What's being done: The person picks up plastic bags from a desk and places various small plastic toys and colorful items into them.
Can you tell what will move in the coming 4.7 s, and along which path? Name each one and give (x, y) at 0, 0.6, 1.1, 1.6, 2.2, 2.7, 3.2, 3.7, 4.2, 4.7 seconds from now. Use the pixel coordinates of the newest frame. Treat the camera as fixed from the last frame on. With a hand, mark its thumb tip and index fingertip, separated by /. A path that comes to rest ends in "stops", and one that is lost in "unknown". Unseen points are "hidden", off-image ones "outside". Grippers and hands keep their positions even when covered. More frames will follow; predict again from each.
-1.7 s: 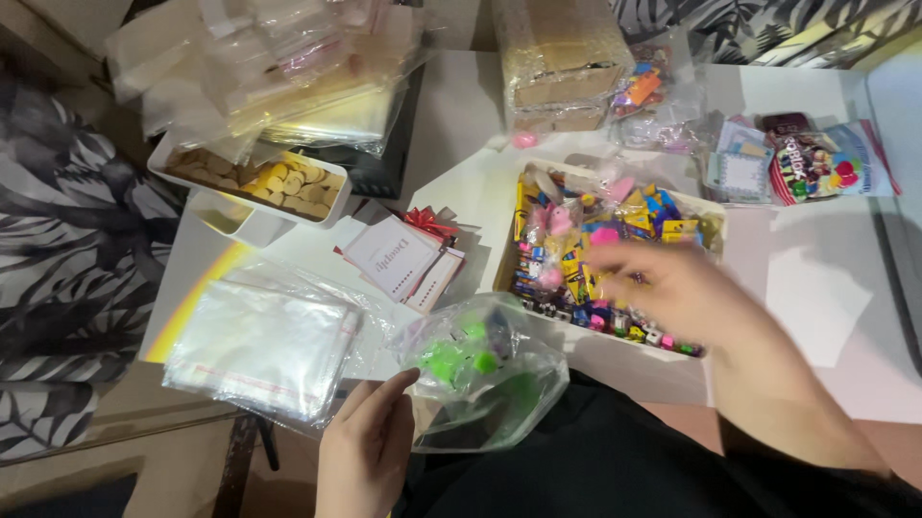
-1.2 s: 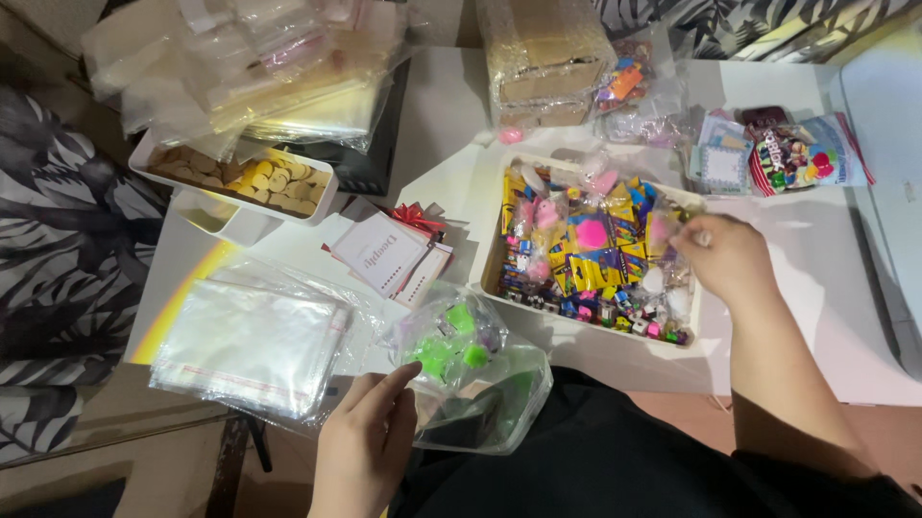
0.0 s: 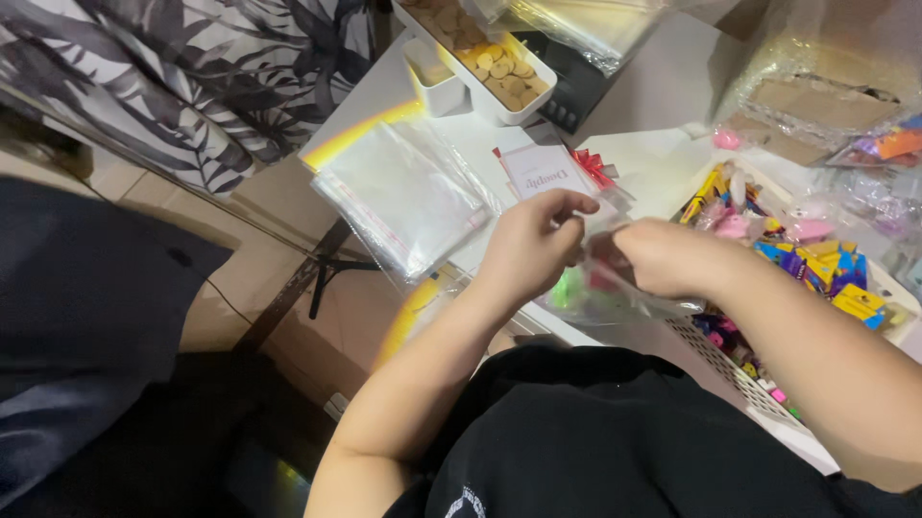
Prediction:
clear plastic bag of colorful toys: (594, 292) (576, 264) (582, 267) (570, 266) (570, 265) (588, 280) (575, 286) (611, 266) stops
hot pink pompom packet: (602, 273) (569, 260) (574, 256) (572, 254) (574, 258) (576, 262) (567, 265) (628, 225) stops
light pink pompom packet: (689, 273) (689, 273) (689, 273) (689, 273) (688, 270) (713, 214) (603, 275) (678, 239) stops
pale pink toy packet: (732, 226) (732, 226) (732, 226) hidden hidden hidden hidden hidden (694, 249) (650, 242)
left hand: (576, 223)/(591, 212) (572, 308)/(517, 216) (559, 305)/(515, 217) (505, 258)/(510, 205) (577, 212)/(601, 218) (552, 233)/(552, 249) (502, 249)/(505, 262) (523, 284)/(524, 285) (522, 289)/(534, 293) (533, 291)/(546, 299)
right hand: (632, 271)/(624, 277) (580, 261)/(579, 224) (582, 260)/(570, 241) (725, 238)/(701, 212) (715, 237)/(694, 221) (747, 208)/(736, 187) (641, 286)/(620, 253) (657, 276)/(673, 236) (696, 252)/(688, 225) (660, 242)/(671, 232)

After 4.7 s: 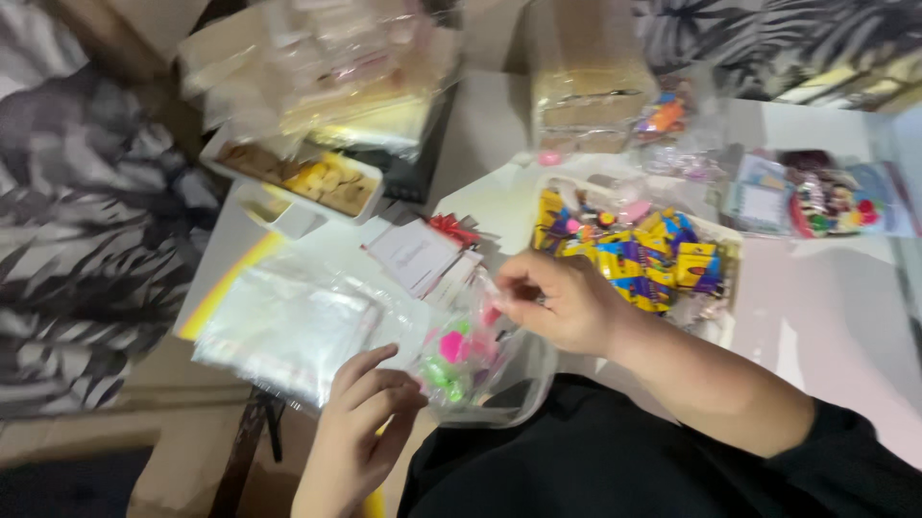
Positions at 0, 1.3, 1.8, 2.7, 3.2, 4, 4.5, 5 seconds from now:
pink toy packets: (634, 211) (633, 214) (683, 196) (632, 215) (658, 210) (609, 175) (581, 154) (487, 299)
coral pink pompom packet: (549, 157) (549, 157) (549, 157) (549, 157) (549, 157) (545, 154) (570, 108) (467, 291)
left hand: (411, 400)/(423, 404) (410, 383)/(419, 385) (410, 380)/(423, 382) (416, 391)/(426, 393) (418, 388)/(425, 391) (414, 361)/(430, 358) (411, 332)/(423, 337) (406, 366)/(420, 368)
right hand: (501, 304)/(505, 292) (628, 224)/(640, 210) (697, 179)/(673, 180) (630, 221)/(635, 218) (647, 192)/(643, 196) (562, 160)/(532, 149) (576, 135)/(554, 123) (470, 299)/(440, 307)

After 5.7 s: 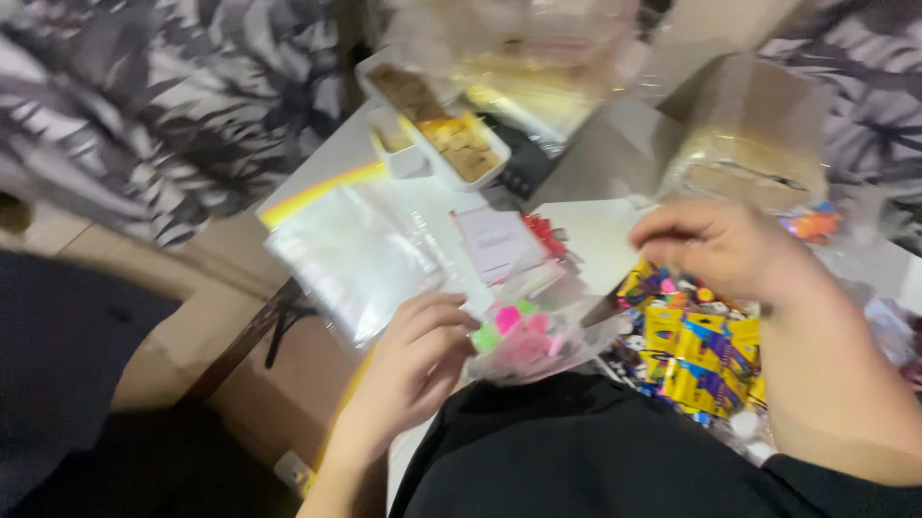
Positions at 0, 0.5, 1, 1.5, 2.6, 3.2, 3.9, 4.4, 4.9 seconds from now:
clear plastic bag of colorful toys: (530, 340) (530, 340) (530, 340) (530, 340) (530, 340) (530, 340) (530, 340) (530, 340) (503, 342)
white pompom packets: (746, 429) (746, 429) (746, 429) hidden (777, 443) (748, 453) (758, 451) (810, 414) (506, 340)
left hand: (463, 346)/(470, 348) (478, 343)/(482, 367) (483, 332)/(495, 349) (469, 370)/(479, 383) (522, 386)/(533, 398) (511, 395)/(529, 402) (474, 385)/(492, 391) (464, 365)/(472, 370) (441, 343)/(450, 350)
right hand: (651, 255)/(636, 240) (729, 259)/(700, 231) (720, 220)/(724, 227) (704, 254)/(710, 251) (798, 444)/(808, 427) (756, 465)/(771, 430) (757, 449)/(781, 435) (802, 388)/(838, 373) (506, 364)/(481, 307)

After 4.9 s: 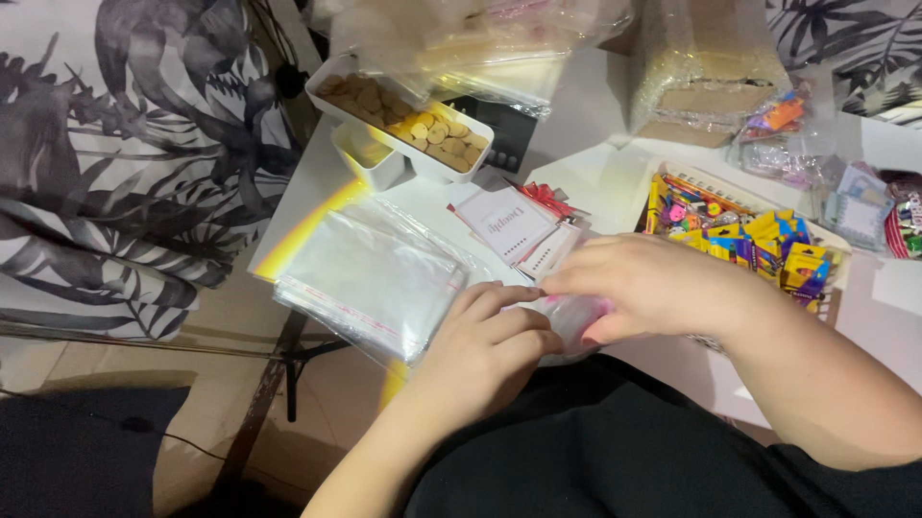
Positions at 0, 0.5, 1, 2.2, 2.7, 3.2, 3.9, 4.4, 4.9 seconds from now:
clear plastic bag of colorful toys: (569, 319) (570, 290) (576, 322) (676, 489) (771, 466) (735, 460) (628, 335) (591, 361) (582, 350)
left hand: (545, 342)/(557, 346) (584, 339)/(587, 340) (535, 403)/(501, 283) (655, 433)/(647, 428) (679, 438)/(674, 449) (707, 470)/(711, 473) (589, 336)/(612, 328) (536, 358)/(544, 374) (535, 340)/(543, 343)
right hand: (592, 340)/(547, 292) (587, 309)/(579, 319) (664, 352)/(649, 279) (754, 455)/(747, 465) outside (898, 456)/(883, 468) (701, 378)/(705, 370) (656, 373)/(644, 379) (627, 337)/(628, 355)

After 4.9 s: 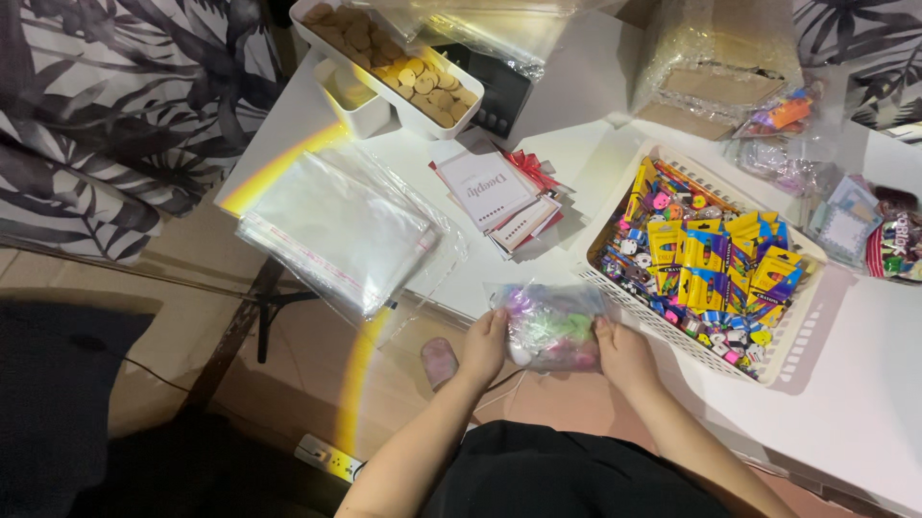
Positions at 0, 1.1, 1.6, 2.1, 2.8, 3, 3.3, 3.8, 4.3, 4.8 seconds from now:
clear plastic bag of colorful toys: (552, 328) (495, 393) (563, 390) (624, 434) (695, 408) (737, 419) (634, 338) (633, 318) (640, 328) (685, 239)
white basket of crayon boxes and trinkets: (703, 263) (703, 258) (714, 287) (838, 350) (870, 347) stops
left hand: (503, 311)/(511, 315) (423, 389)/(445, 356) (498, 387)/(517, 351) (550, 427)/(572, 390) (642, 360)/(675, 339) (655, 393)/(690, 361) (576, 324)/(595, 304) (573, 292)/(593, 272) (579, 253)/(589, 271) (610, 230)/(633, 232)
right hand: (595, 320)/(594, 337) (712, 344)/(739, 336) (733, 389)/(767, 399) (901, 453)/outside (767, 408)/(762, 400) (840, 421)/(835, 410) (699, 330)/(689, 333) (694, 330)/(684, 318) (757, 348)/(753, 346) (791, 323)/(796, 328)

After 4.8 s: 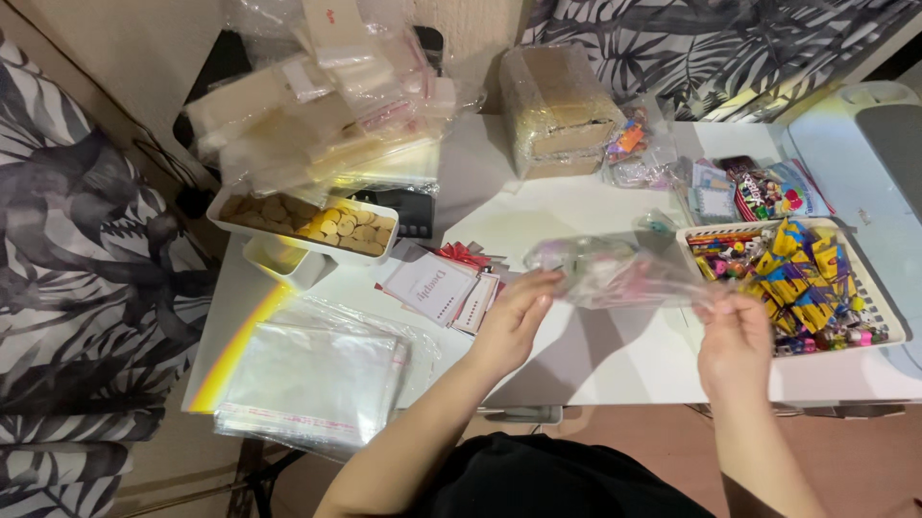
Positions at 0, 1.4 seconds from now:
clear plastic bag of colorful toys: (605, 276) (582, 333)
left hand: (546, 297)/(564, 290) (565, 439)/(565, 435)
right hand: (715, 304)/(719, 308) (568, 444)/(561, 434)

